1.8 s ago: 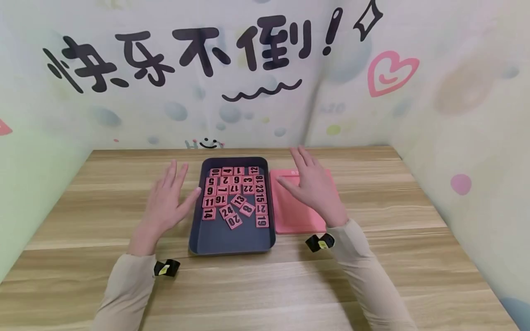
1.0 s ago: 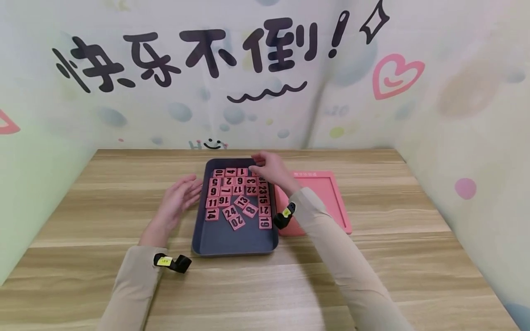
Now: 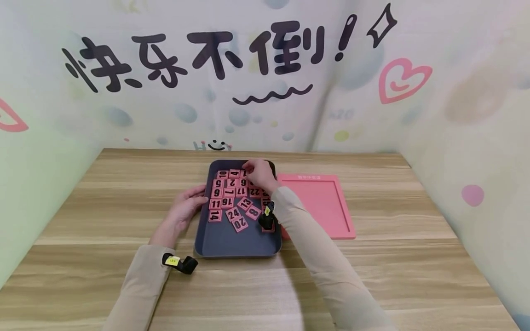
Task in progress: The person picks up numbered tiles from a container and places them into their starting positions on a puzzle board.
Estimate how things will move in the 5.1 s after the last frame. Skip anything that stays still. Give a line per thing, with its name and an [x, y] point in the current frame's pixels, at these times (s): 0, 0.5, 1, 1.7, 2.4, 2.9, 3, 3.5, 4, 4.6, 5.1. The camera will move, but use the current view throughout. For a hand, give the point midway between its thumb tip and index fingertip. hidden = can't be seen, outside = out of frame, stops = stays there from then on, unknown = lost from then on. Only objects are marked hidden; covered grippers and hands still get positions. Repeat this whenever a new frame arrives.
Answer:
pink number 1 tile: [245, 173] [246, 174] [244, 175] [245, 173] [263, 166] [283, 172] [288, 176] [294, 191] stops
right hand: [244, 171] [245, 171] [244, 173] [244, 172] [262, 167] [282, 173] [287, 176] [294, 192] [293, 194] [294, 196] [296, 198]

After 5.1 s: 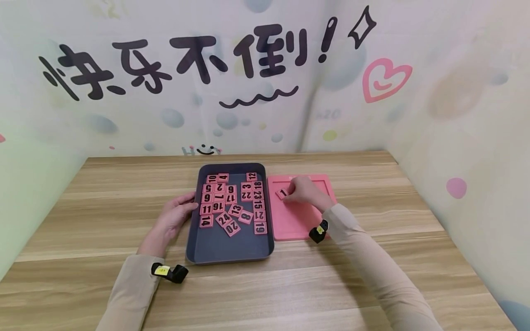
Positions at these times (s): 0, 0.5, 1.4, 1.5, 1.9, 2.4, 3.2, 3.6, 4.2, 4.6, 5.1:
right hand: [286, 200] [283, 195] [283, 192] [283, 192] [283, 190] [260, 172] [222, 178] [218, 182] [217, 185] stops

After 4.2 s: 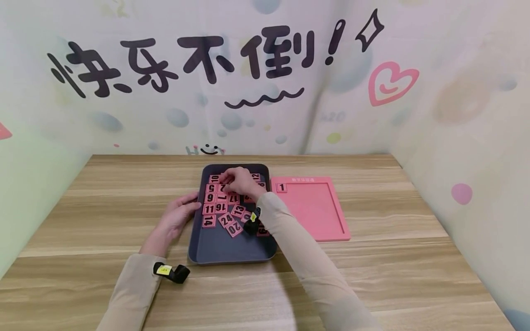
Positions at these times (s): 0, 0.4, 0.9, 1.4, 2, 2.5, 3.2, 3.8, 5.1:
pink number 2 tile: [223, 188] [223, 189] [223, 189] [223, 188] [223, 187] [242, 179] [290, 189] [299, 197] [296, 192]
right hand: [221, 185] [221, 187] [221, 188] [221, 187] [222, 185] [240, 178] [288, 189] [297, 197] [301, 198]

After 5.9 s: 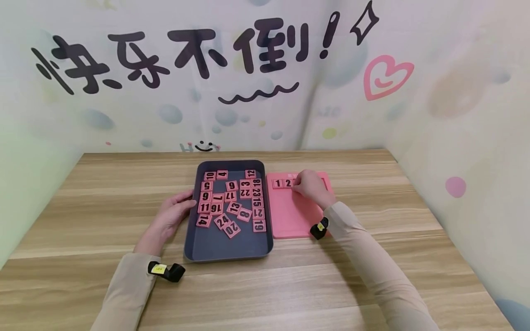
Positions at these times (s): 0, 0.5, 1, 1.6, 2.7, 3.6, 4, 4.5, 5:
pink number 3 tile: [245, 184] [245, 184] [245, 184] [245, 184] [244, 185] [244, 184] [243, 183] [244, 179] [267, 178]
right hand: [292, 188] [282, 176] [245, 174] [236, 180] [239, 181] [241, 181] [239, 182] [242, 178] [265, 179]

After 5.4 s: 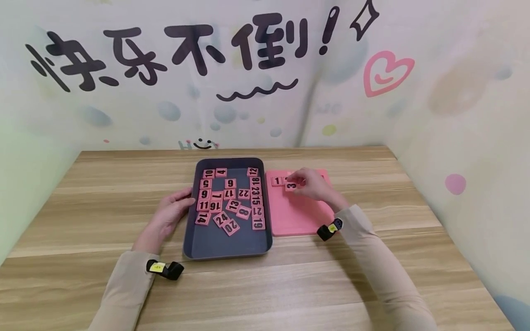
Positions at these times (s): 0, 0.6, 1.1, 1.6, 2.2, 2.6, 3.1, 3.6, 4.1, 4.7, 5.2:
pink number 3 tile: [291, 186] [303, 190] [300, 186] [297, 180] stops
pink number 4 tile: [221, 172] [221, 172] [221, 172] [221, 172] [221, 172] [221, 172] [221, 172] [221, 173] [220, 174] [222, 171] [243, 169]
right hand: [289, 186] [301, 192] [302, 190] [302, 184] [282, 168] [245, 164] [221, 168] [217, 172] [217, 174] [221, 171] [242, 170]

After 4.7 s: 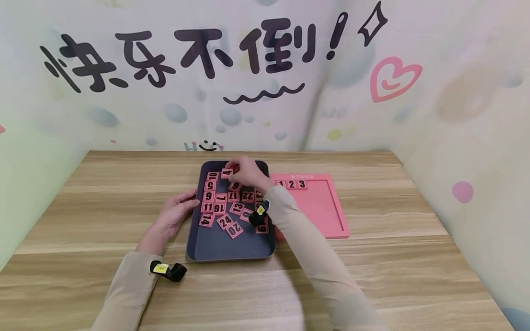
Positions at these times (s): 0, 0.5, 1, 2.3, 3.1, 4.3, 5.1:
pink number 4 tile: [227, 173] [248, 172] [290, 184] [318, 192] [313, 184] hidden [311, 183]
right hand: [226, 173] [247, 173] [289, 184] [318, 197] [317, 189] [264, 169] [215, 178]

